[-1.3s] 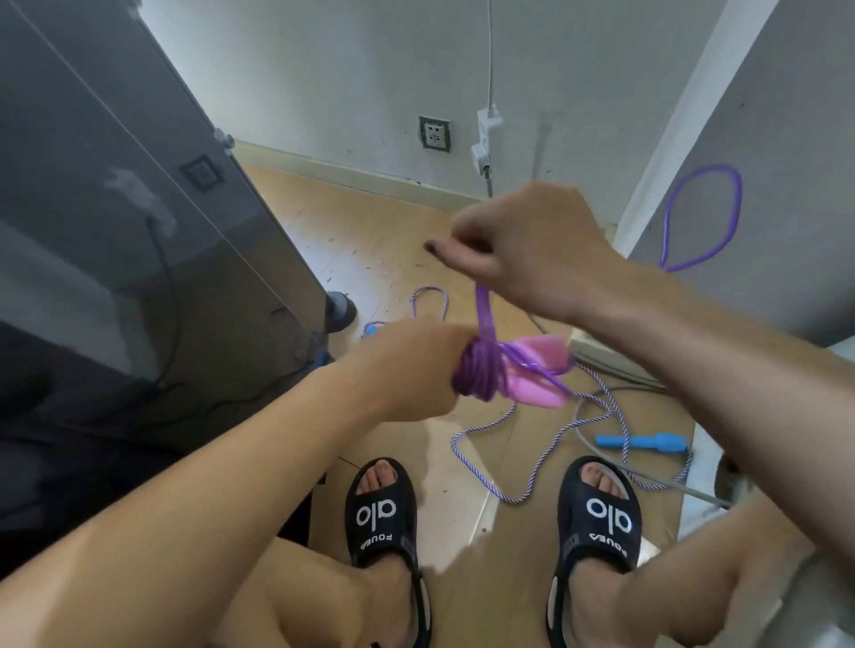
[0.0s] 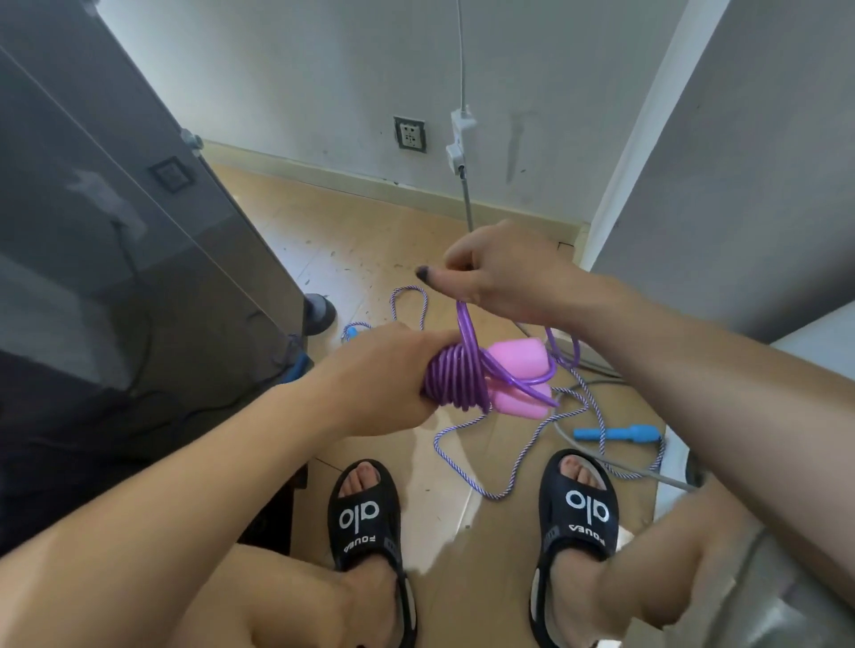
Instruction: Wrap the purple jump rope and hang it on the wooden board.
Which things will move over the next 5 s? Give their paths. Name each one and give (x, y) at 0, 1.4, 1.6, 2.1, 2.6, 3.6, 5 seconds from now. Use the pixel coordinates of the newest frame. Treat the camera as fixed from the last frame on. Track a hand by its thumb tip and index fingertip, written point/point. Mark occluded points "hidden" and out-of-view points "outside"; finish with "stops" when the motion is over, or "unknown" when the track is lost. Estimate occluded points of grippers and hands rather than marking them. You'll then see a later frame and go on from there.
purple jump rope with pink handles: (470, 375) (460, 364) (458, 376) (472, 369) (473, 360) (407, 315) (409, 308)
left hand: (444, 382)/(454, 373) (424, 370)/(439, 349) (420, 374)/(439, 355) (505, 399)/(455, 383) (511, 380)/(486, 334) (401, 271)/(405, 306) (401, 262)/(403, 296)
right hand: (419, 267)/(486, 283) (425, 291)/(450, 296) (440, 310)/(463, 337) (447, 299)/(461, 344) (463, 293)/(462, 320) (476, 233)/(476, 251) (466, 275)/(445, 263)

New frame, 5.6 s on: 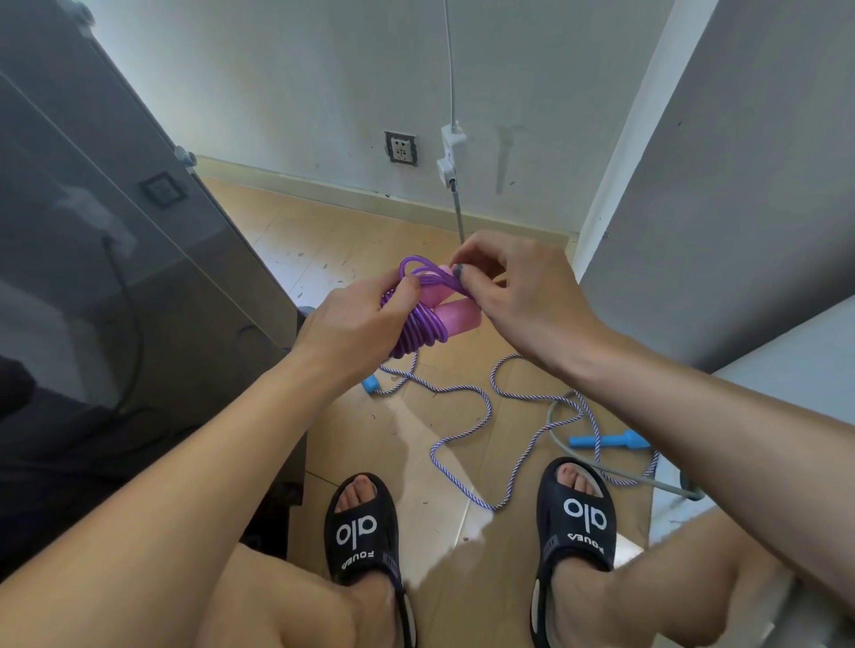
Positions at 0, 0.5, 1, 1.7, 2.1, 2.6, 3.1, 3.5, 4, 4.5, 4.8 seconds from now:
purple jump rope with pink handles: (422, 318) (422, 311) (421, 310) (418, 311) (426, 318) (433, 344) (463, 310) (452, 265) outside hidden hidden
left hand: (417, 272)/(420, 302) (413, 264)/(423, 287) (414, 263)/(416, 286) (410, 267)/(406, 295) (431, 279)/(413, 305) (422, 318)/(408, 320) (469, 283)/(443, 255) (458, 236)/(468, 220) outside unknown
right hand: (466, 262)/(452, 268) (467, 281)/(456, 260) (463, 274)/(453, 265) (454, 297)/(461, 293) (452, 234)/(449, 263) (418, 270)/(423, 294) (472, 227)/(461, 224) (460, 216)/(449, 199) outside unknown

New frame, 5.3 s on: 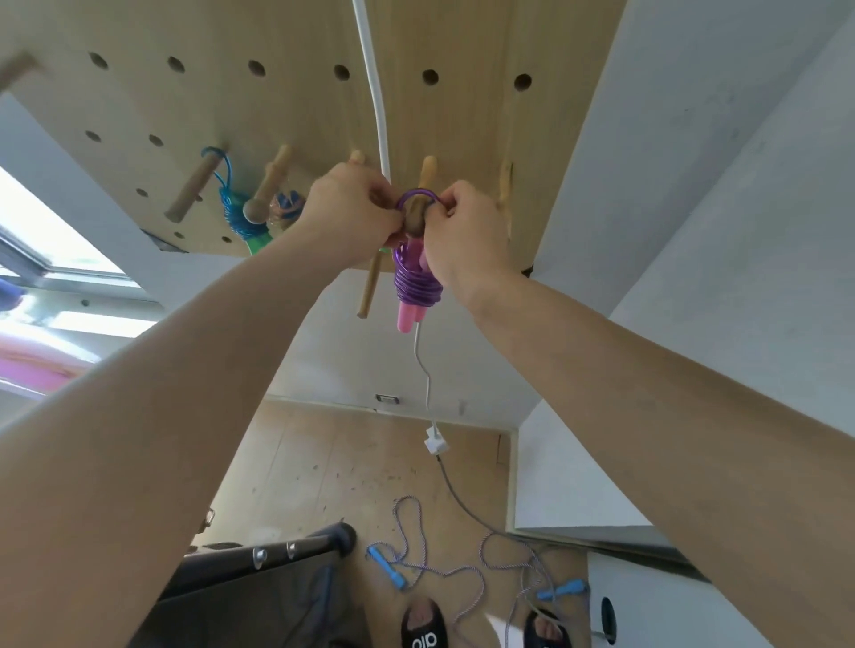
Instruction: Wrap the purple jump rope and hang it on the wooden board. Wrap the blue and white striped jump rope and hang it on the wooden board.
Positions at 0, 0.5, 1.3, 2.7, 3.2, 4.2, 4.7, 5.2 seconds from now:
purple jump rope with pink handles: (417, 278) (425, 260) (440, 273) hidden hidden hidden hidden hidden
blue and white striped jump rope: (470, 572) (470, 572) (470, 572) (478, 585) (472, 581) (457, 590) (459, 617) (457, 595)
left hand: (395, 224)/(403, 219) (397, 197)/(423, 194) (425, 477)/(428, 470) (455, 621)/(457, 621) (454, 636)/(453, 613) (484, 645)/(475, 645) (488, 641)/outside (482, 644)/outside
right hand: (437, 198)/(432, 212) (450, 187)/(438, 194) (479, 460)/(478, 452) outside/(484, 638) (479, 621)/(476, 622) (498, 623)/(493, 629) (496, 599)/(489, 579) (496, 596)/(495, 591)

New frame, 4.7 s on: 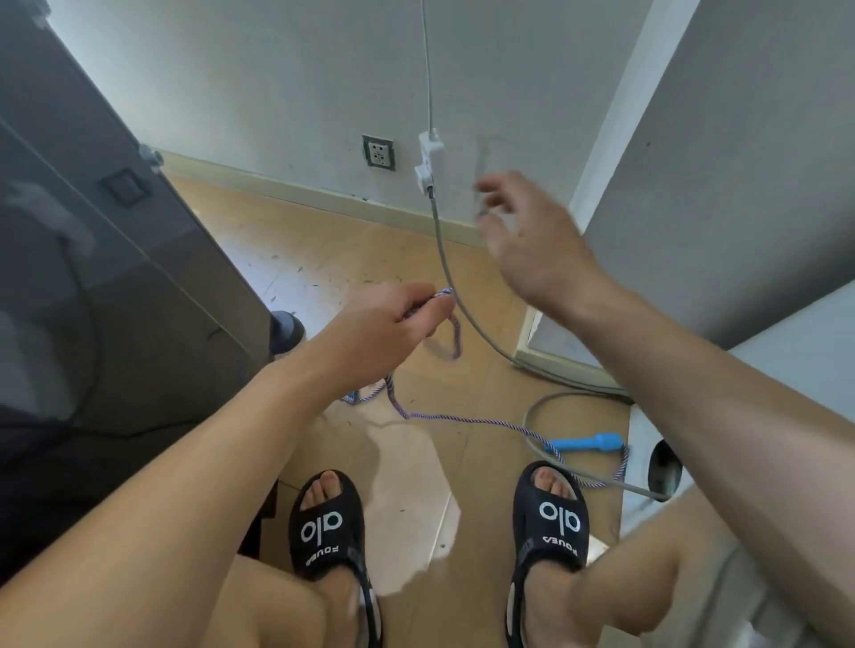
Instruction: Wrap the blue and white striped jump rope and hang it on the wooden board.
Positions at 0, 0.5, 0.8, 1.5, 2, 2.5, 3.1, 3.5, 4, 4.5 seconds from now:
blue and white striped jump rope: (414, 387) (420, 364) (426, 378) (437, 390) (448, 372) (429, 342) (427, 380) (413, 404) (411, 414) (401, 395)
left hand: (451, 294)/(417, 331) (438, 298)/(419, 338) (441, 259)/(439, 308) (424, 270)/(419, 315) (439, 281)/(430, 322) (420, 272)/(388, 318) (411, 277)/(391, 321) (413, 276)/(392, 320) (419, 278)/(408, 321) (424, 271)/(411, 316)
right hand: (483, 213)/(476, 190) (484, 230)/(483, 234) (431, 226)/(424, 258) (406, 241)/(429, 287) (425, 229)/(423, 270) (506, 213)/(514, 239) (470, 236)/(477, 263) (427, 246)/(452, 270) (406, 250)/(438, 294) (425, 242)/(441, 287)

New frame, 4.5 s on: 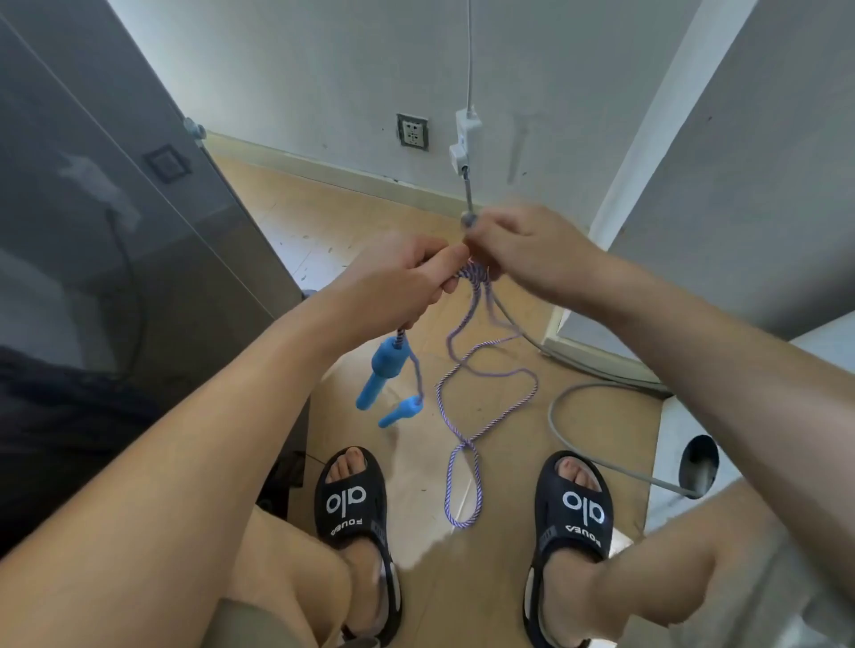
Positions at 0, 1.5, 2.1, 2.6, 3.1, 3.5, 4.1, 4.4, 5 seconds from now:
blue and white striped jump rope: (441, 367) (436, 357) (467, 308) (430, 313) (433, 305) (442, 299) (448, 278) (452, 281) (453, 274)
left hand: (464, 246)/(447, 292) (445, 248)/(425, 296) (432, 324)/(435, 298) (428, 343)/(443, 309) (408, 325)/(435, 289) (417, 311)/(428, 268) (409, 294)/(404, 287) (414, 298)/(414, 286) (413, 322)/(411, 318)
right hand: (465, 218)/(479, 264) (444, 216)/(469, 259) (517, 181)/(549, 198) (542, 193)/(569, 205) (521, 207)/(513, 197) (425, 237)/(443, 273) (464, 216)/(464, 261) (458, 218)/(467, 262) (503, 173)/(478, 239)

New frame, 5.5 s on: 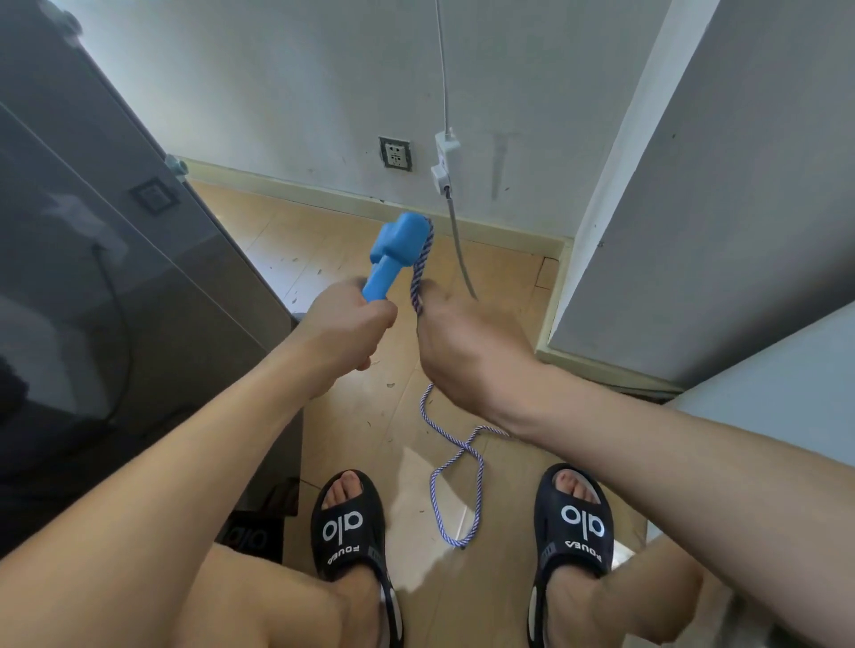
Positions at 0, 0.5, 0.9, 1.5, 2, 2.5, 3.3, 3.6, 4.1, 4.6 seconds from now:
blue and white striped jump rope: (397, 261) (431, 366) (470, 387) (426, 285) (481, 359) (509, 418) (403, 337) (471, 408) (480, 333) (413, 287)
left hand: (389, 314)/(388, 313) (397, 367)/(396, 359) (436, 396)/(443, 371) (403, 320)/(411, 310) (446, 374)/(453, 345) (468, 422)/(504, 360) (379, 349)/(369, 337) (442, 406)/(440, 395) (457, 363)/(452, 337) (397, 319)/(399, 320)
right hand: (431, 310)/(424, 310) (408, 338)/(451, 345) (419, 306)/(479, 320) (441, 290)/(453, 323) (456, 291)/(493, 316) (494, 388)/(503, 391) (404, 352)/(432, 392) (409, 309)/(480, 321) (493, 350)/(517, 351) (442, 336)/(434, 358)

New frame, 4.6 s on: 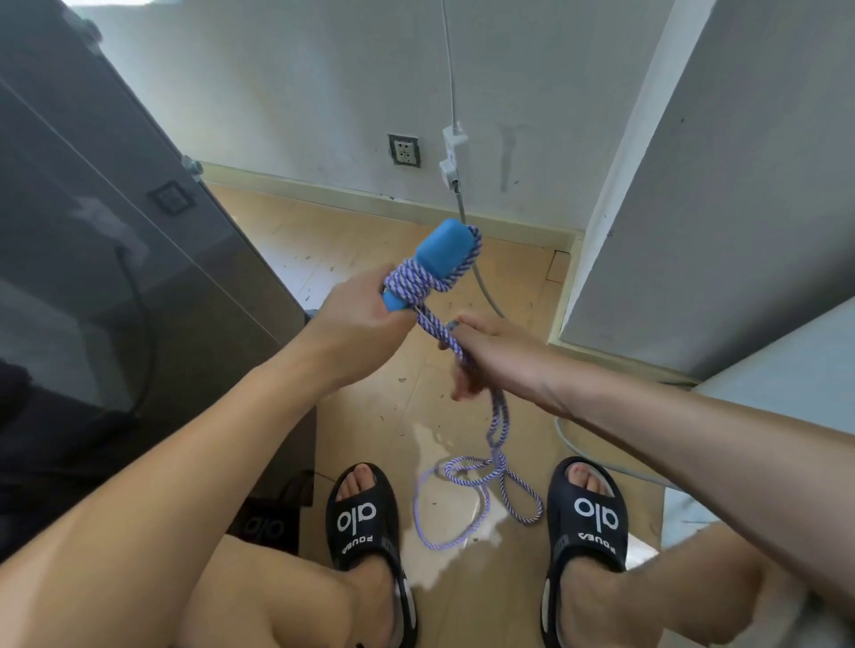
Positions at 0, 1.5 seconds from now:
blue and white striped jump rope: (421, 277) (459, 321)
left hand: (405, 308)/(408, 309) (449, 372)/(443, 316)
right hand: (450, 325)/(442, 347) (470, 318)/(462, 319)

